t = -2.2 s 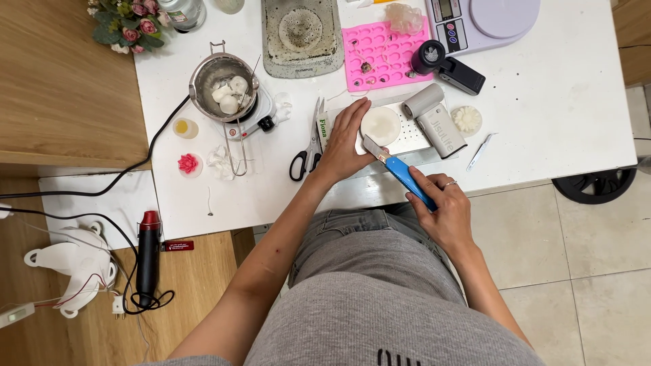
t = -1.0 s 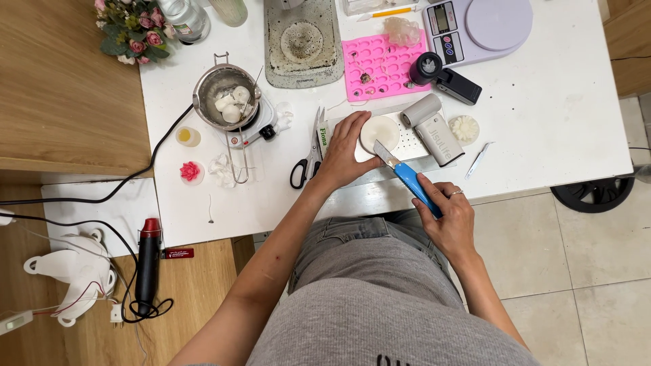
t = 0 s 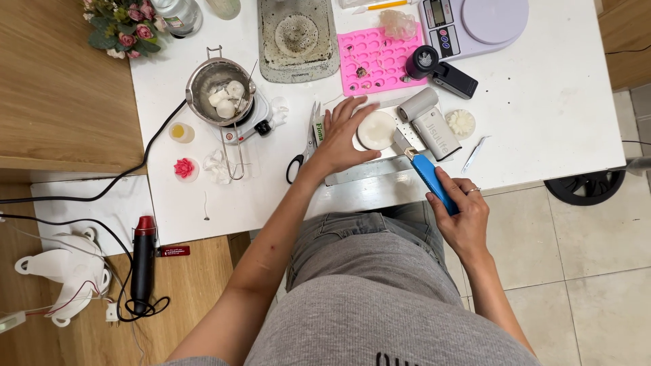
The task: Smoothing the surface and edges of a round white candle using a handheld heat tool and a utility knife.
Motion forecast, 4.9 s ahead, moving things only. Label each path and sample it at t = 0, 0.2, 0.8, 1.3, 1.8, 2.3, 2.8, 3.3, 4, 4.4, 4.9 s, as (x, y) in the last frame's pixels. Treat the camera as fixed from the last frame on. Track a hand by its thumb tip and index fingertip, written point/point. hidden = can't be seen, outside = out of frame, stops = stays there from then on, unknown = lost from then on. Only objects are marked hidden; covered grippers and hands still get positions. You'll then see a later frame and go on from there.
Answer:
blue utility knife: (424, 170) (418, 173) (405, 174) (404, 174) (408, 172) (419, 173) (422, 174) (423, 174) (448, 167) stops
left hand: (379, 159)/(373, 105) (384, 155)/(380, 110) (381, 151)/(376, 148) (380, 147)/(372, 147) (367, 125)/(373, 129) (257, 76)/(258, 75) (216, 86)/(211, 83) (203, 87)/(212, 80) (383, 153)/(372, 102) (384, 170)/(389, 132) (389, 163)/(375, 116)
right hand: (427, 195)/(437, 170) (425, 198)/(432, 172) (422, 198)/(421, 175) (419, 199)/(417, 175) (422, 198)/(423, 174) (431, 200)/(434, 175) (432, 201)/(436, 176) (434, 202)/(438, 177) (450, 196)/(466, 170) stops

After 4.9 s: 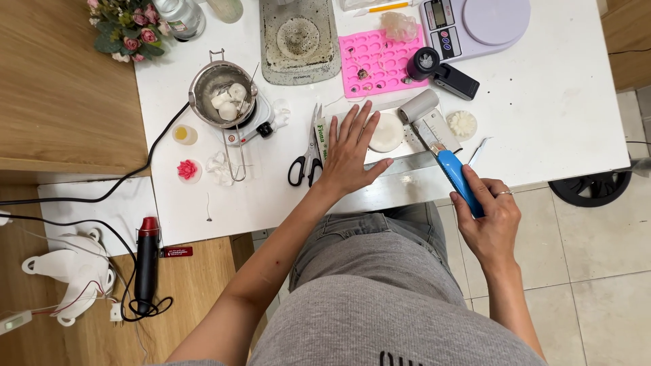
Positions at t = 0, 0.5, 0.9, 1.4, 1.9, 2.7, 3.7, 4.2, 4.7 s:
blue utility knife: (450, 165) (449, 164) (448, 164) (447, 165) (445, 164) (402, 157) (297, 115) (315, 113) (317, 117)
left hand: (391, 162)/(377, 114) (380, 159)/(376, 99) (385, 163)/(376, 114) (393, 171)/(390, 126) (384, 159)/(375, 139) (401, 163)/(409, 152) (314, 130)/(291, 118) (317, 145)/(309, 131) (314, 313)/(340, 261)
right hand: (452, 194)/(465, 167) (452, 193)/(465, 166) (451, 194)/(463, 167) (451, 194)/(464, 167) (445, 192)/(459, 164) (409, 174)/(398, 160) (415, 196)/(414, 171) (427, 203)/(423, 190) (451, 294)/(451, 263)

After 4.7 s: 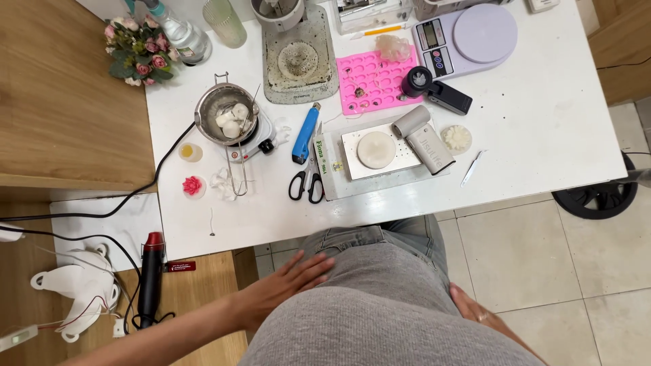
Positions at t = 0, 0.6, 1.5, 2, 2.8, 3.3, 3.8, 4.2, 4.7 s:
grey handheld heat tool: (423, 139) (423, 139) (423, 139) (418, 126) (408, 136) (404, 143) (401, 144) (412, 135) (402, 141)
left hand: (304, 325)/(328, 272) (323, 308)/(339, 280) (321, 224)/(335, 175) (383, 167)/(367, 123) (391, 160)/(366, 120) (391, 164)/(367, 120) stops
right hand: (448, 309)/(446, 278) (431, 280)/(429, 264) (461, 261)/(448, 222) (411, 153)/(437, 120) (398, 165)/(407, 134) (401, 170)/(406, 138) (401, 168)/(408, 139) (405, 167)/(412, 137) (401, 167)/(406, 137)

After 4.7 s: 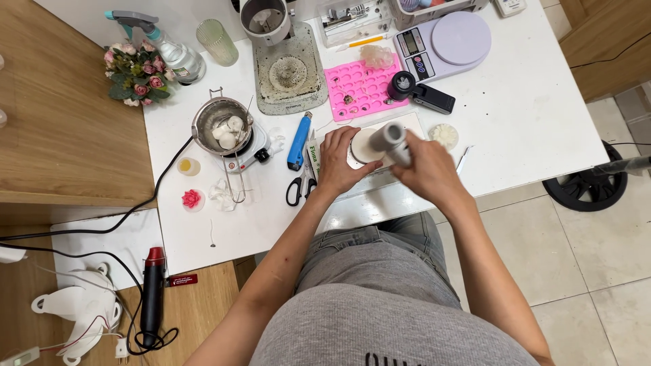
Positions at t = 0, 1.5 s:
grey handheld heat tool: (394, 143) (408, 148)
right hand: (393, 167)/(396, 138) (399, 174)/(409, 147)

